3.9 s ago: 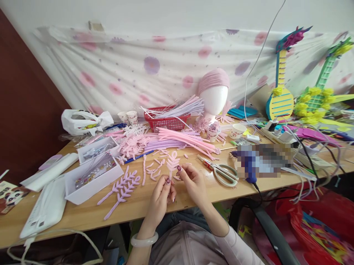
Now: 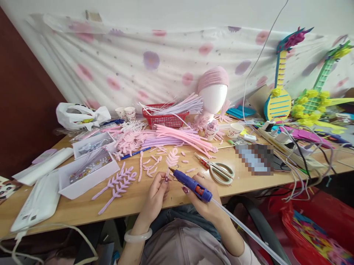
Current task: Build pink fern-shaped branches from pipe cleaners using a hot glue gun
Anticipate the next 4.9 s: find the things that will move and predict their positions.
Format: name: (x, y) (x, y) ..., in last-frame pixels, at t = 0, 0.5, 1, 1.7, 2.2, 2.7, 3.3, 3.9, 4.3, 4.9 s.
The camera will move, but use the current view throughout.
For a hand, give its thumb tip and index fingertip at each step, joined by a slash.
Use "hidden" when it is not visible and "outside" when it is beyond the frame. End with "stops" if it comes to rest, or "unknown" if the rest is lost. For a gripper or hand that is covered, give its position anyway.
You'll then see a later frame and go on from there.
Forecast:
pink pipe-cleaner fern branch: (172, 159) (172, 159) (172, 159) (165, 156) (155, 156) (148, 159) (151, 160) (151, 158) (150, 158) (145, 160)
blue hot glue gun: (192, 185) (192, 185) (192, 186) (244, 161) stops
short pink pipe-cleaner piece: (175, 175) (175, 175) (175, 175) (175, 175) (175, 175) (170, 182) (171, 189) (172, 185) stops
left hand: (168, 177)/(169, 183) (169, 178)/(169, 184) (168, 177)/(168, 184) (163, 175)/(164, 182) (160, 172)/(159, 180) (168, 176)/(158, 181) (169, 181)/(161, 185) (166, 178)/(161, 184) (170, 180)/(160, 183) (170, 178)/(158, 182)
right hand: (185, 187)/(195, 195) (184, 187)/(195, 196) (184, 188)/(195, 196) (237, 155)/(236, 164) (196, 181)/(195, 181) (175, 183)/(172, 184) (175, 188)/(172, 190) (180, 184)/(179, 186) stops

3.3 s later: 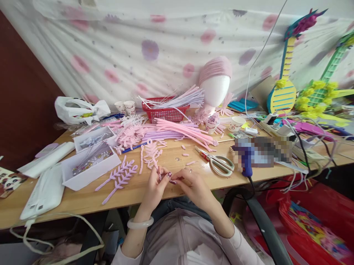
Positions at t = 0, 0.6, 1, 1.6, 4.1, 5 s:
pink pipe-cleaner fern branch: (152, 152) (151, 151) (151, 151) (146, 153) (168, 153) (172, 154)
short pink pipe-cleaner piece: (172, 180) (173, 177) (174, 176) (174, 175) (171, 160) (172, 162)
left hand: (170, 173)/(162, 176) (167, 170)/(162, 176) (170, 172)/(160, 175) (170, 171)/(159, 174) (169, 170)/(169, 182) (170, 172)/(170, 183)
right hand: (176, 180)/(173, 181) (180, 175)/(180, 177) (178, 175)/(179, 177) (179, 174)/(179, 176) (182, 154)/(179, 155) (178, 153)/(179, 156)

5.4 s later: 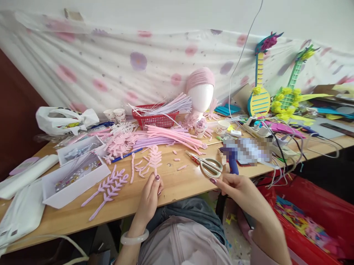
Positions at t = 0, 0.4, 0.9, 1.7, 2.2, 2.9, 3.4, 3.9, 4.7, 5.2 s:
pink pipe-cleaner fern branch: (155, 158) (151, 160) (154, 156) (159, 157) (162, 156) (162, 157) (162, 158) (159, 156) (155, 156) (153, 156)
blue hot glue gun: (231, 156) (231, 156) (227, 150) (193, 185) (182, 184) (182, 184) (184, 184) (230, 156) stops
short pink pipe-cleaner piece: (177, 160) (177, 160) (177, 160) (177, 160) (177, 160) (177, 160) (177, 160) (177, 160) (176, 160) (164, 178)
left hand: (159, 177)/(159, 188) (157, 176)/(161, 177) (158, 176)/(160, 181) (161, 177)/(163, 183) (162, 178)/(162, 187) (162, 178)/(163, 186) (162, 179)/(165, 185) (159, 177)/(163, 183) (155, 176)/(155, 187) (156, 176)/(158, 177)
right hand: (213, 180)/(227, 195) (225, 159)/(236, 159) (222, 151)/(225, 155) (182, 185)/(187, 194) (173, 186)/(184, 195) (173, 186)/(185, 195) (174, 185)/(185, 195) (222, 150)/(224, 162) (180, 159)/(177, 161) (166, 180)/(166, 182)

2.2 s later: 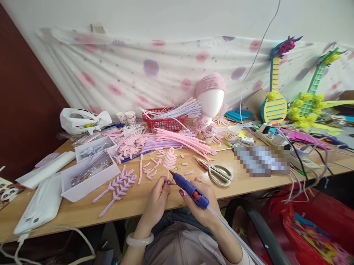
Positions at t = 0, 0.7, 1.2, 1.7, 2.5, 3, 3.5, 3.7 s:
pink pipe-cleaner fern branch: (170, 160) (170, 161) (170, 161) (167, 160) (163, 159) (161, 159) (164, 160) (165, 160)
blue hot glue gun: (190, 189) (190, 190) (192, 190) (241, 164) stops
short pink pipe-cleaner piece: (184, 164) (184, 164) (184, 164) (184, 164) (184, 164) (172, 182) stops
left hand: (169, 181)/(168, 190) (169, 182)/(170, 190) (169, 182)/(172, 189) (167, 180)/(169, 187) (162, 179)/(161, 190) (164, 179)/(165, 181) (168, 181)/(166, 185) (169, 181)/(166, 187)
right hand: (181, 191)/(191, 201) (180, 191)/(192, 201) (182, 190)/(193, 201) (232, 158)/(234, 170) (188, 164)/(185, 165) (173, 184)/(173, 186) stops

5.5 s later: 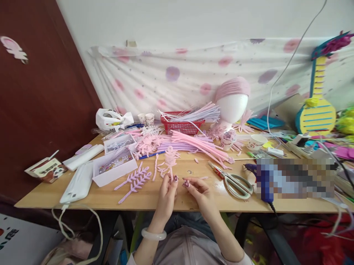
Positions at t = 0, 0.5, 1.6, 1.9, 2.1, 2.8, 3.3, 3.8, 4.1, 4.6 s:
pink pipe-cleaner fern branch: (170, 158) (184, 163) (183, 165) (176, 162) (175, 161) (173, 160) (180, 160) stops
short pink pipe-cleaner piece: (184, 180) (186, 185) (186, 188) (185, 186) (186, 185) (188, 182) (186, 173) (183, 169) stops
left hand: (177, 177)/(177, 183) (184, 179)/(182, 187) (183, 184)/(182, 186) (180, 181)/(178, 182) (180, 180)/(177, 182) (177, 177)/(176, 181) (179, 179)/(182, 183) stops
right hand: (186, 184)/(185, 182) (187, 184)/(188, 188) (186, 183)/(186, 183) (189, 180)/(189, 183) (191, 181)/(190, 183) (194, 179)/(194, 182) (192, 171)/(191, 175) (188, 169)/(188, 172) (188, 169)/(187, 172) (191, 169)/(188, 171)

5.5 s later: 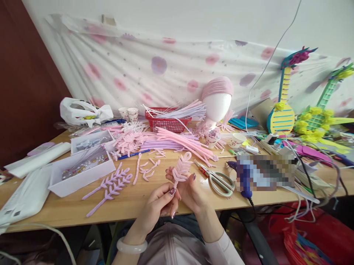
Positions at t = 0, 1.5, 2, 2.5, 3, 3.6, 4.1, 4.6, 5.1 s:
pink pipe-cleaner fern branch: (181, 169) (190, 172) (185, 167) (174, 163) (176, 164) (173, 163) (176, 163) (171, 167) (173, 167)
left hand: (176, 188)/(177, 198) (182, 193)/(184, 204) (178, 188)/(182, 199) (170, 183)/(173, 187) (170, 184)/(173, 189) (169, 183)/(172, 189) (172, 185)/(173, 186) (167, 177)/(166, 175) (170, 180)/(167, 178)
right hand: (192, 174)/(172, 172) (198, 184)/(176, 173) (200, 186)/(177, 173) (177, 174)/(177, 174) (179, 175)/(179, 176) (177, 180)/(175, 175) (174, 181)/(172, 181) (172, 185)/(170, 189) (173, 185)/(170, 187)

